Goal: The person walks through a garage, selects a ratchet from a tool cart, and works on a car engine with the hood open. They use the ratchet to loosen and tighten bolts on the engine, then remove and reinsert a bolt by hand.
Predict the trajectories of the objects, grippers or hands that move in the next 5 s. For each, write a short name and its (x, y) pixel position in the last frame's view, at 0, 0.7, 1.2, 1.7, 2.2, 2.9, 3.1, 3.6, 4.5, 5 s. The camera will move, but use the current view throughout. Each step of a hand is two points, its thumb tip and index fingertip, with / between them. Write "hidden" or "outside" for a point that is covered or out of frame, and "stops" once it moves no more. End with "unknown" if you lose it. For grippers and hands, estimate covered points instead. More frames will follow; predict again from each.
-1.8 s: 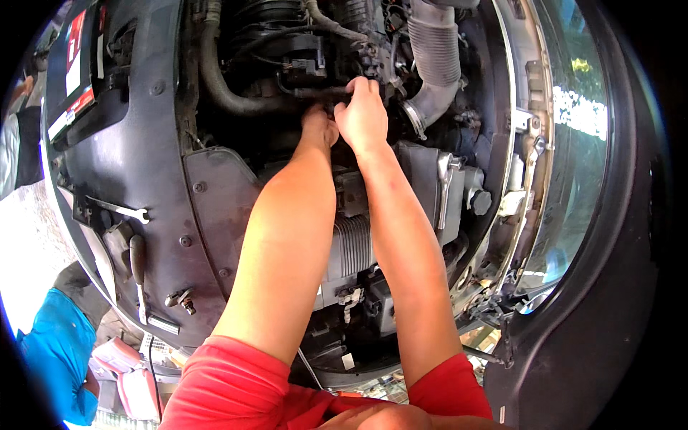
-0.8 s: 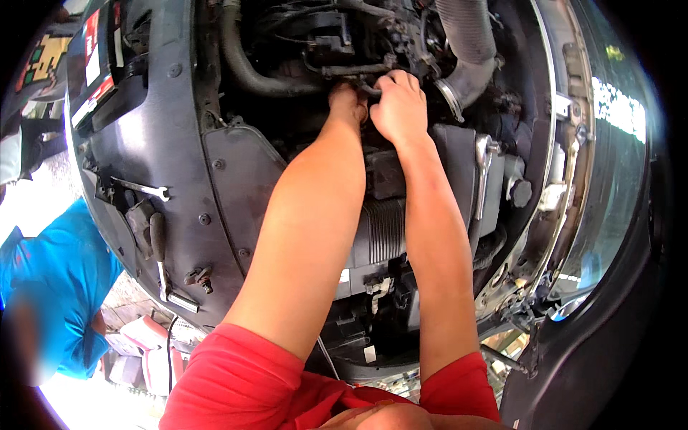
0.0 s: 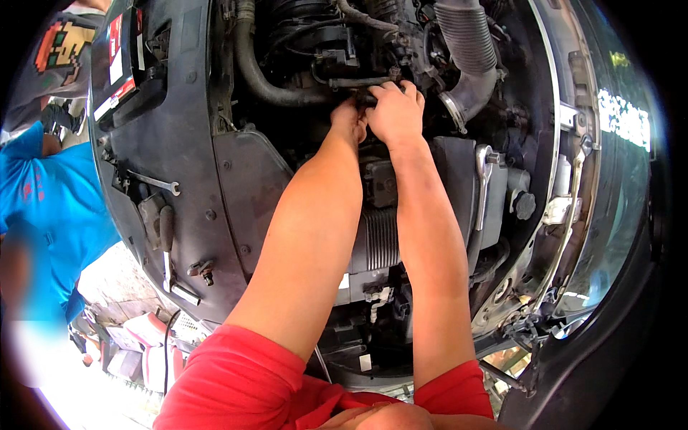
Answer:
right hand: (376, 104)/(375, 90) (375, 106)/(374, 91) (389, 110)/(394, 110) (400, 91)/(395, 90) (388, 104)/(394, 106) (387, 114)/(392, 112) (383, 112)/(384, 110) (379, 109)/(384, 106) (379, 116)/(397, 105) (397, 109)/(402, 108)

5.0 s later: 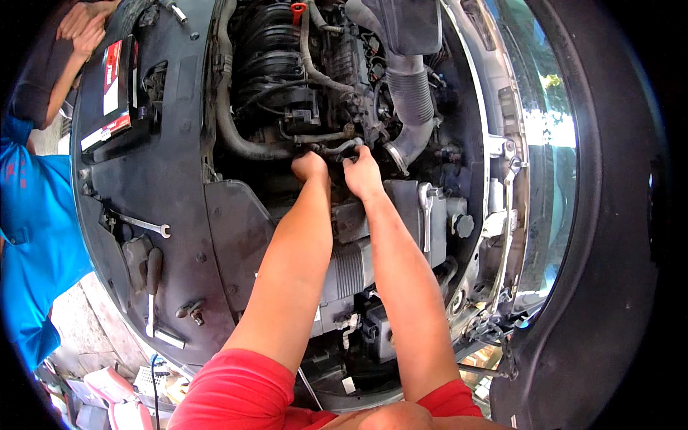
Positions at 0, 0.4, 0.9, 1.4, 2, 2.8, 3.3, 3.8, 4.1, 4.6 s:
right hand: (348, 158)/(352, 156) (334, 161)/(347, 161) (336, 158)/(343, 161) (342, 159)/(353, 156) (336, 162)/(345, 159) (333, 161)/(336, 162) (332, 158)/(334, 158) (334, 160)/(340, 159) (333, 175)/(336, 173) (327, 186)/(326, 184)

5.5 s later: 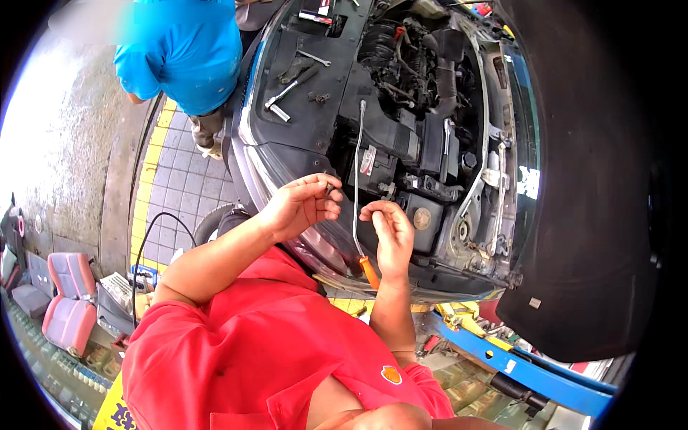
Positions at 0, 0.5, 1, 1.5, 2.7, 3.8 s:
small dark metal bolt: (329, 190) (344, 221) (353, 168) hidden hidden hidden
left hand: (323, 182)/(337, 184) (336, 218)/(343, 208) (351, 156)/(354, 160) (390, 89)/(388, 90) (387, 105)/(385, 105) (387, 106)/(388, 104)
right hand: (375, 216)/(368, 210) (354, 234)/(352, 224) (356, 188)/(357, 178) (413, 111)/(411, 110) (416, 99)/(413, 101) (413, 101)/(409, 102)

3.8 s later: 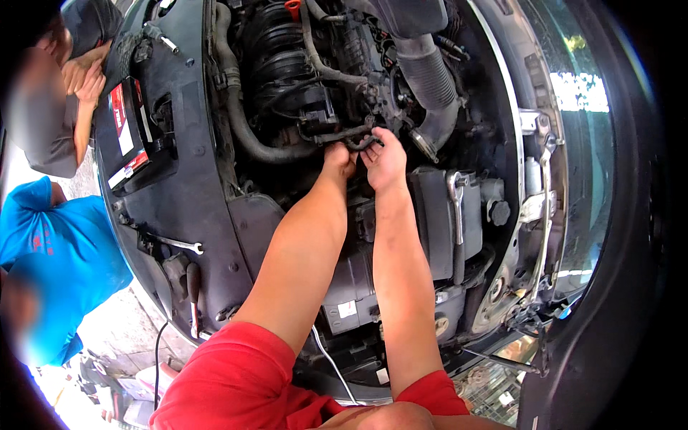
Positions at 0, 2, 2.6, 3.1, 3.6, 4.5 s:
left hand: (342, 132)/(343, 123) (339, 138)/(346, 130) (328, 128)/(338, 117) (330, 123)/(339, 115) stops
right hand: (378, 129)/(373, 130) (349, 148)/(352, 132) (365, 179)/(367, 183) (365, 175)/(367, 177) stops

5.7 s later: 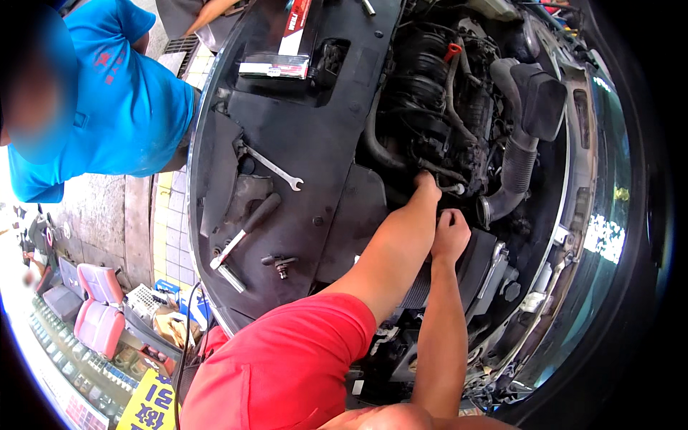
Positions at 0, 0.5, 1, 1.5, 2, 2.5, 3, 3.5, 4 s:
small dark metal bolt: hidden hidden hidden hidden (269, 393) (258, 414) (188, 390) (168, 376) (195, 392)
left hand: (424, 168)/(429, 170) (416, 162)/(424, 163) (414, 169)/(411, 175) (388, 336)/(383, 335) (262, 399)/(263, 391) (253, 421)/(256, 419) (178, 393)/(179, 387) (157, 382)/(156, 376) (198, 406)/(192, 399)
right hand: (448, 210)/(446, 212) (446, 207)/(443, 208) (445, 204)/(443, 205) (455, 201)/(458, 197) (282, 399)/(279, 390) (267, 409)/(269, 406) (196, 389)/(196, 384) (177, 373)/(175, 368) (208, 386)/(205, 386)

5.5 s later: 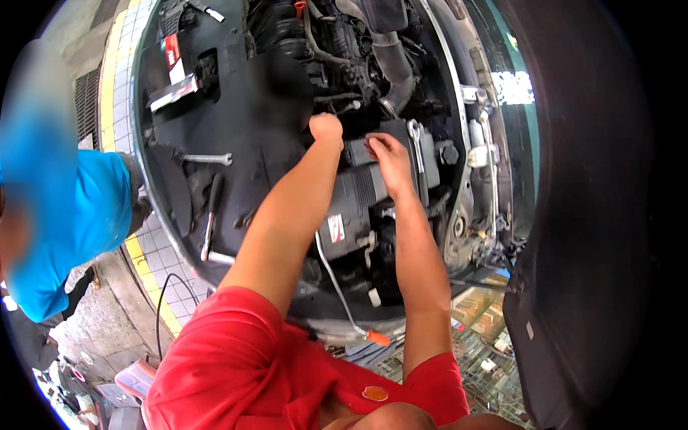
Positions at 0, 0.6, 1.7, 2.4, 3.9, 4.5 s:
left hand: (329, 128)/(330, 124) (319, 113)/(321, 114) (326, 107)/(326, 103) (326, 107)/(329, 105) (322, 109)/(324, 109) (319, 117)/(322, 115)
right hand: (373, 140)/(368, 137) (352, 109)/(348, 112) (358, 99)/(353, 102) (354, 101)/(349, 104) (345, 79)/(344, 76) (360, 145)/(361, 137)

